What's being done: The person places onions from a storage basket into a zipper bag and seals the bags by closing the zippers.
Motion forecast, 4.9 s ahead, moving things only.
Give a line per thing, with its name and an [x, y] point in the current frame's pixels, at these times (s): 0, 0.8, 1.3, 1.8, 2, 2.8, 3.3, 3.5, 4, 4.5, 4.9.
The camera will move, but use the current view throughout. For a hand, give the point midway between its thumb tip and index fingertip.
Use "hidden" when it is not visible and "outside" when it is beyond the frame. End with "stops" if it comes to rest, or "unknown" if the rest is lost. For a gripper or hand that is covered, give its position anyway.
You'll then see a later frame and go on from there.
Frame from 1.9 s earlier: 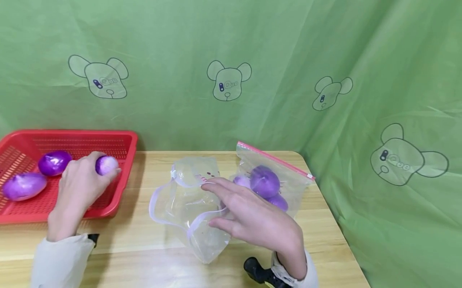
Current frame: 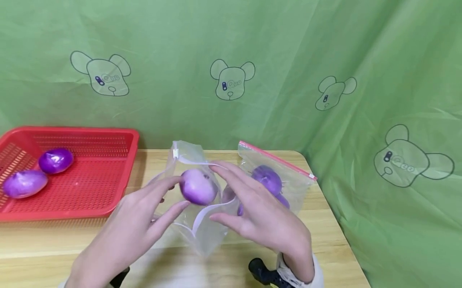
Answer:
pale purple onion: [199, 186] [215, 222] stops
dark purple onion: [56, 161] [56, 161] [56, 161] [56, 161] [56, 161] [61, 157] [66, 165] [70, 167] [82, 161] [91, 156] [102, 155]
clear bag with lavender zipper: [195, 198] [182, 185] [187, 190] [183, 194] [185, 195] [185, 198] [187, 201] [189, 203] [189, 202] stops
left hand: [199, 191] [184, 203] [172, 198] [140, 168] [125, 160] [84, 156] [86, 162] [89, 166] [100, 158] [107, 152] [116, 155]
right hand: [221, 190] [224, 190] [229, 186] [228, 183] [227, 183] [223, 187] stops

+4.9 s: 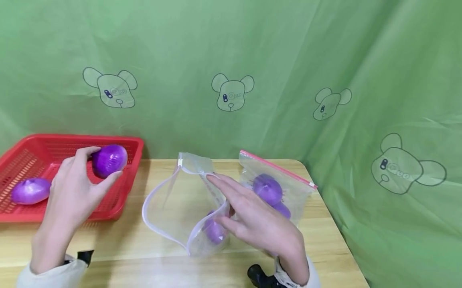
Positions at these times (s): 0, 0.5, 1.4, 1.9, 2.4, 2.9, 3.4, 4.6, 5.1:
dark purple onion: [110, 161] [144, 175] [201, 173] [201, 175] [200, 175] [148, 176] [150, 171] [199, 211] [199, 211]
clear bag with lavender zipper: [188, 204] [189, 204] [198, 204] [199, 204] [200, 206] [196, 206] [193, 204] [195, 201] [198, 199]
left hand: [121, 161] [129, 166] [214, 170] [214, 169] [215, 174] [162, 175] [160, 174] [183, 206] [182, 197]
right hand: [225, 195] [225, 193] [238, 194] [239, 195] [238, 196] [232, 196] [228, 194] [229, 190] [232, 187]

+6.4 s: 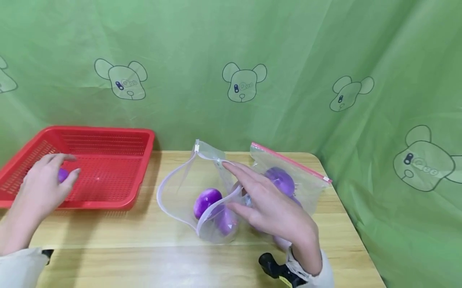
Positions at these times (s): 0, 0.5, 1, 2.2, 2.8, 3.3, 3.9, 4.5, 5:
light purple onion: [60, 176] [59, 177] [58, 177] [77, 173] [101, 168] [137, 160] [168, 179] [217, 211] [217, 211]
clear bag with lavender zipper: [202, 194] [203, 194] [202, 196] hidden hidden [203, 196] [201, 195] [206, 196] [210, 186]

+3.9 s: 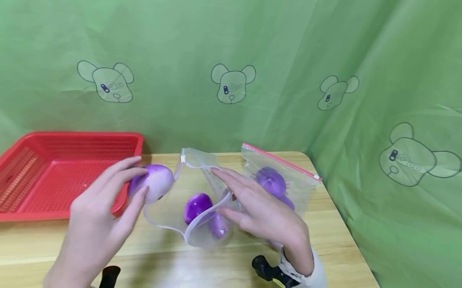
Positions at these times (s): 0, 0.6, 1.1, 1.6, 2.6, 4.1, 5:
light purple onion: [152, 183] [204, 215] [204, 215] [194, 210] [190, 196] hidden [191, 223]
clear bag with lavender zipper: [191, 198] [196, 199] [200, 189] [192, 182] [177, 186] [168, 213] [183, 212]
left hand: [161, 180] [187, 193] [202, 222] [166, 183] [121, 171] [194, 206] [186, 196]
right hand: [228, 187] [230, 185] [234, 173] [242, 171] [247, 164] [214, 208] [231, 193]

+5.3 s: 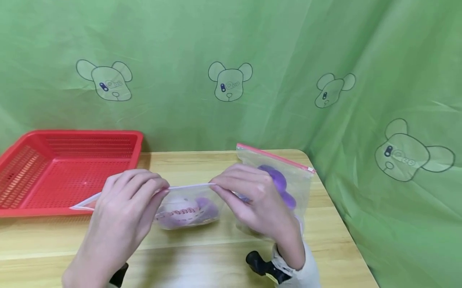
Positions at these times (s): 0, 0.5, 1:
light purple onion: [177, 210] [191, 211] [202, 219]
clear bag with lavender zipper: [179, 206] [184, 202] [197, 203]
left hand: [180, 188] [162, 180] [136, 179]
right hand: [223, 188] [229, 181] [255, 167]

